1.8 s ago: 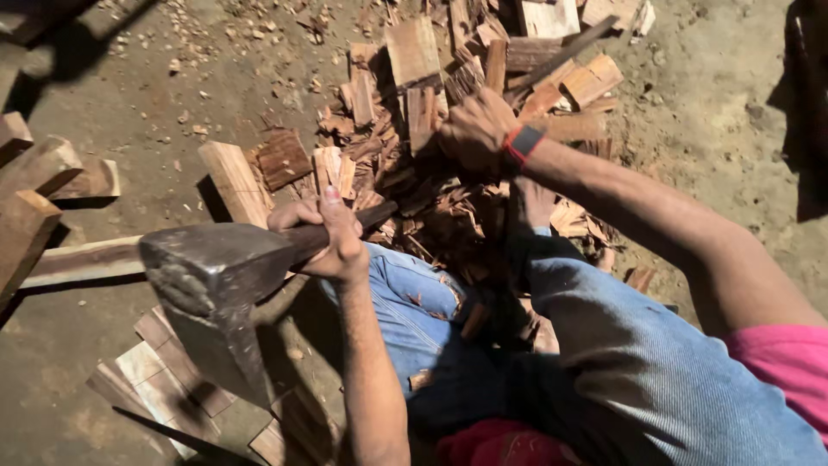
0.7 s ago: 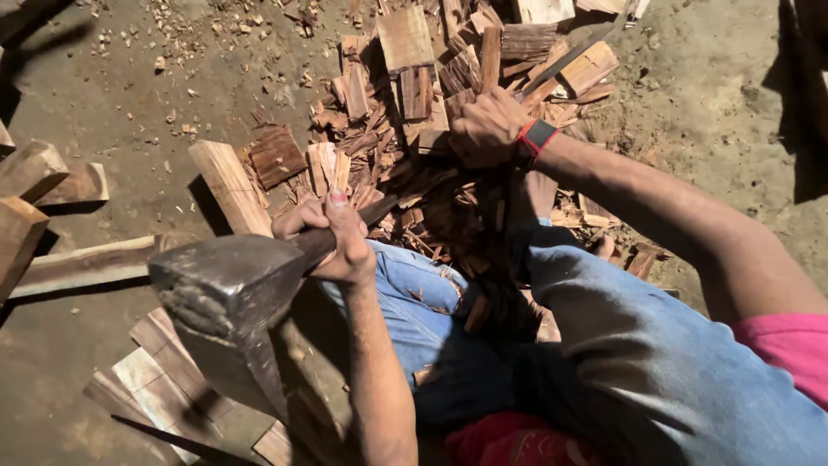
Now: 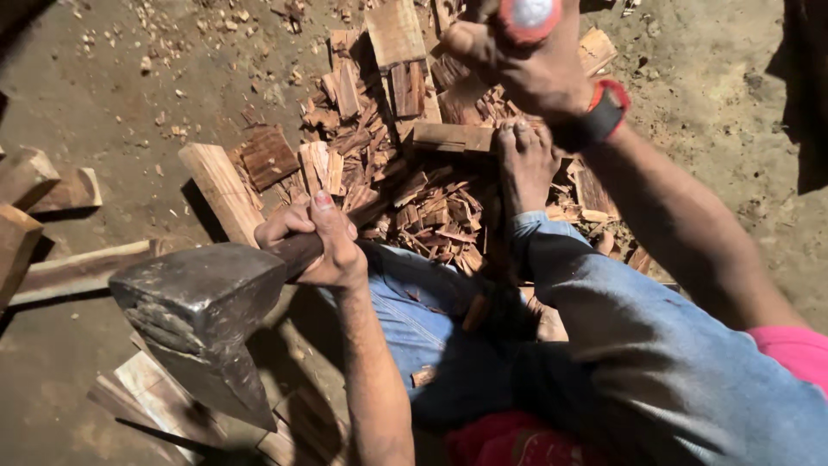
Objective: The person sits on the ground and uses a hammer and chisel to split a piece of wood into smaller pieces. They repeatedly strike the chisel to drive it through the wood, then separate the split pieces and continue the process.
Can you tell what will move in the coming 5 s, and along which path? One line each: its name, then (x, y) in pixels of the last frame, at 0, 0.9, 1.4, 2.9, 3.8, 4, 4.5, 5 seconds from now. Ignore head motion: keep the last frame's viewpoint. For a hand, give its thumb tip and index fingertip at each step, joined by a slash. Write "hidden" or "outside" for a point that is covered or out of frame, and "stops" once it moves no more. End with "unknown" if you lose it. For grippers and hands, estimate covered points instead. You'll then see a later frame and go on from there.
steel adze hammer with dark wooden handle: (217, 304) (213, 316) (245, 266) (238, 316) (272, 276) (262, 185) (88, 215) (46, 390)
chisel with orange-red handle: (524, 26) (427, 64) (409, 108) (453, 48) (403, 115) (396, 122) (396, 123) (401, 115)
left hand: (317, 202)/(301, 223) (320, 207)/(301, 229) (123, 386)/(73, 363) (322, 220)/(300, 232) (158, 385)/(131, 353) (339, 204)/(310, 200) (202, 345)/(189, 297) (169, 370)/(171, 312)
right hand: (449, 46)/(468, 47) (373, 79)/(404, 69) (366, 123)/(411, 115) (400, 58)/(422, 63) (368, 146)/(392, 124) (384, 144)/(380, 107) (372, 145)/(400, 131) (381, 132)/(401, 116)

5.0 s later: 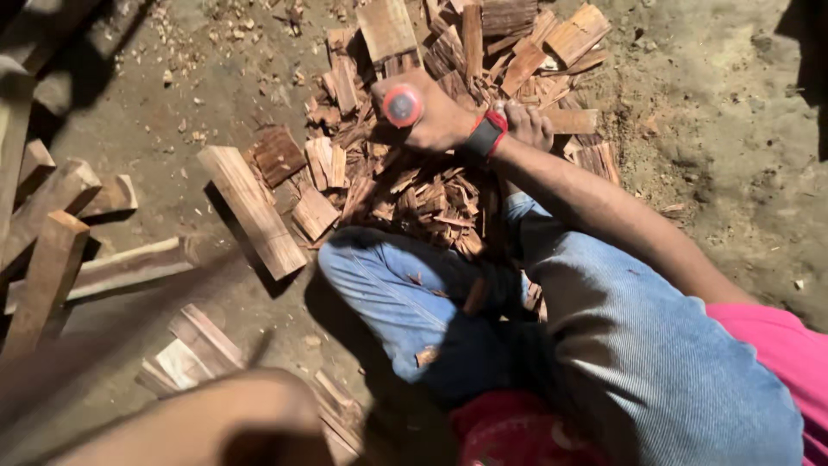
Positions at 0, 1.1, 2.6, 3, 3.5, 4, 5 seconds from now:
steel adze hammer with dark wooden handle: (84, 356) (165, 259) (231, 305) (216, 308) (203, 310) (201, 274) (354, 123)
chisel with orange-red handle: (401, 107) (402, 122) (463, 50) (450, 110) (453, 112) (452, 101) (439, 105)
left hand: (184, 341)/(186, 293) (266, 169)/(243, 185) (304, 200)/(289, 221) (299, 203)/(288, 223) (290, 202)/(277, 224) (308, 185)/(286, 198) (396, 194)/(383, 195)
right hand: (383, 125)/(402, 109) (362, 143)/(385, 132) (422, 48)/(419, 62) (425, 64)/(409, 51) (445, 61)/(425, 53) (401, 116)/(448, 105) (422, 138)/(414, 85)

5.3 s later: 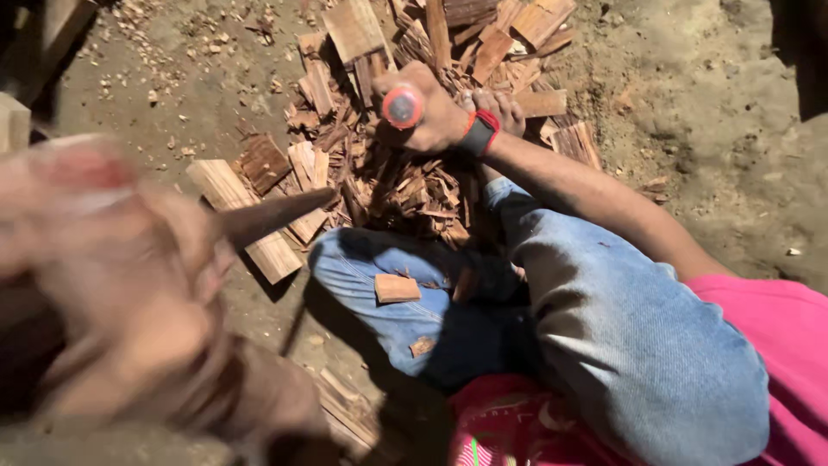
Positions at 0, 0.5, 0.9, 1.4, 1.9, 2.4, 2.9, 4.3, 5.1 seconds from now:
steel adze hammer with dark wooden handle: (246, 225) (232, 278) (308, 139) (303, 199) (193, 226) (269, 196) (115, 293) (113, 281) (213, 241)
chisel with orange-red handle: (402, 109) (395, 110) (404, 119) (409, 121) (372, 149) (404, 191) (377, 136) (497, 52) (486, 51)
left hand: (210, 238)/(177, 196) (189, 273)/(137, 213) (363, 199)/(355, 198) (353, 210)/(337, 198) (300, 220)/(295, 198) (344, 222)/(326, 213) (300, 257)/(276, 250) (264, 190)/(228, 200) (301, 167)/(290, 188)
right hand: (390, 129)/(381, 86) (382, 137)/(374, 88) (396, 139)/(390, 104) (388, 132)/(377, 97) (371, 171)/(353, 145) (390, 198)/(407, 181) (350, 150)/(377, 138) (432, 105)/(435, 97) (443, 94)/(457, 85)

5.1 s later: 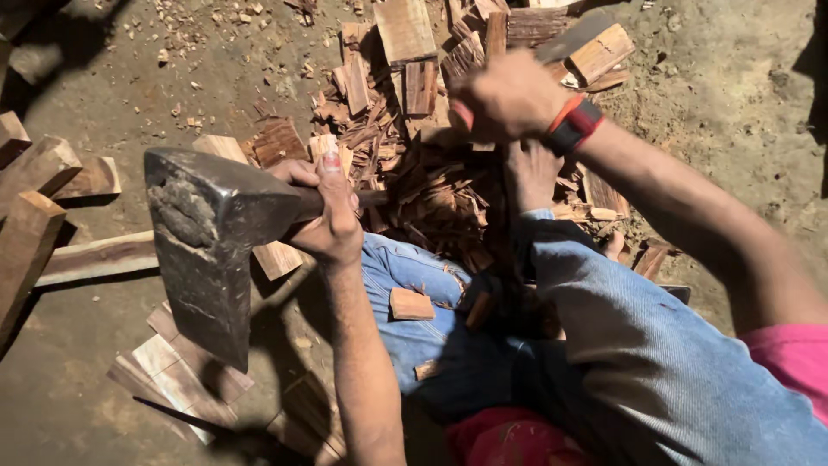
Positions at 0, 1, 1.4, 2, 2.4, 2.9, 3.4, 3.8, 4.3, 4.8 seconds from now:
steel adze hammer with dark wooden handle: (220, 227) (257, 272) (80, 340) (137, 378) (288, 130) (297, 166) (92, 118) (105, 142) (218, 256) (219, 258)
chisel with orange-red handle: (524, 75) (428, 60) (407, 81) (400, 101) (405, 111) (401, 114) (278, 137) (509, 125) (499, 43) (454, 57)
left hand: (329, 161)/(312, 181) (351, 197)/(320, 199) (214, 342)/(177, 329) (225, 315)/(206, 291) (369, 191)/(340, 186) (353, 195)/(332, 197) (292, 180)/(264, 208) (266, 146)/(249, 178) (322, 179)/(297, 194) (320, 191)/(299, 203)
right hand: (473, 110)/(488, 103) (384, 78)/(421, 71) (363, 103)/(394, 85) (365, 123)/(398, 111) (386, 131)/(398, 95) (376, 132)/(388, 111) (279, 166)/(297, 151) (565, 107)/(566, 110) (443, 42)/(463, 44) (402, 63)/(436, 60)

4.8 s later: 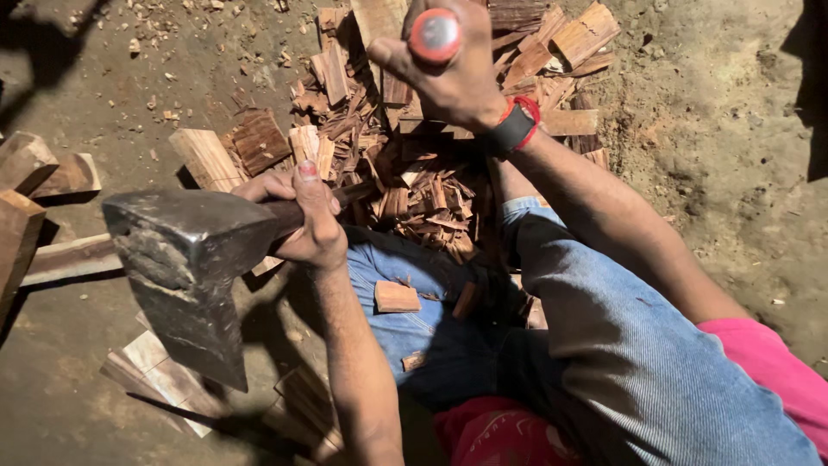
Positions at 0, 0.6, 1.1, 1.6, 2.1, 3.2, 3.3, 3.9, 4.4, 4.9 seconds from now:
steel adze hammer with dark wooden handle: (201, 256) (61, 22) (200, 383) (261, 153) (185, 257) (21, 219) (269, 192) (113, 291) (32, 280) (175, 270)
chisel with orange-red handle: (435, 43) (414, 86) (404, 100) (399, 91) (432, 25) (379, 92) (384, 97) (377, 102) (313, 108) (385, 49)
left hand: (302, 186)/(281, 198) (201, 328)/(151, 292) (262, 301)/(248, 268) (356, 214)/(348, 228) (302, 178)/(273, 187) (260, 257)/(241, 245) (339, 205)/(325, 200) (323, 226)/(305, 214) (280, 252)/(228, 249) (296, 191)/(270, 202)
right hand: (380, 51)/(416, 47) (388, 97)/(415, 95) (379, 125)/(410, 108) (396, 102)/(392, 81) (386, 39)/(403, 48) (351, 111)/(384, 94) (364, 118)/(353, 91) (352, 125)/(378, 105) (304, 126)/(329, 121) (335, 80)/(361, 62)

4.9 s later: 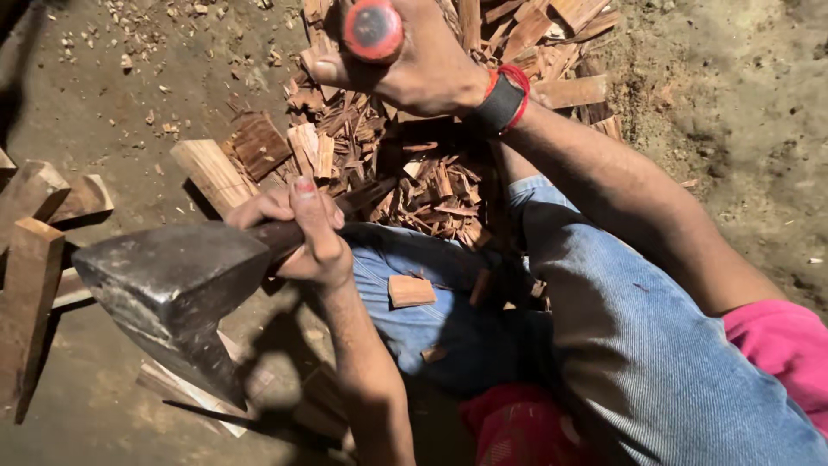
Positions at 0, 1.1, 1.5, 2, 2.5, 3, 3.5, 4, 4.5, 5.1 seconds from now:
steel adze hammer with dark wooden handle: (188, 285) (160, 293) (214, 282) (104, 188) (345, 158) (147, 323) (170, 311) (170, 326) (215, 308) (111, 410)
chisel with orange-red handle: (373, 36) (382, 55) (387, 86) (408, 104) (416, 131) (396, 27) (402, 31) (390, 37) (384, 85) (375, 110)
left hand: (298, 193)/(274, 207) (282, 201)/(260, 221) (85, 432)/(46, 408) (311, 239)/(288, 228) (389, 188)/(368, 189) (281, 199)/(235, 206) (282, 204)/(263, 227) (279, 216)/(263, 239) (128, 432)/(67, 432) (85, 438)/(79, 408)
right hand: (325, 75)/(350, 53) (336, 86)/(374, 58) (362, 113)/(393, 82) (406, 138)/(383, 84) (399, 123)/(369, 90) (348, 60)/(378, 46) (355, 46)/(377, 43) (343, 51)/(372, 62) (348, 108)/(386, 81) (343, 135)/(379, 108)

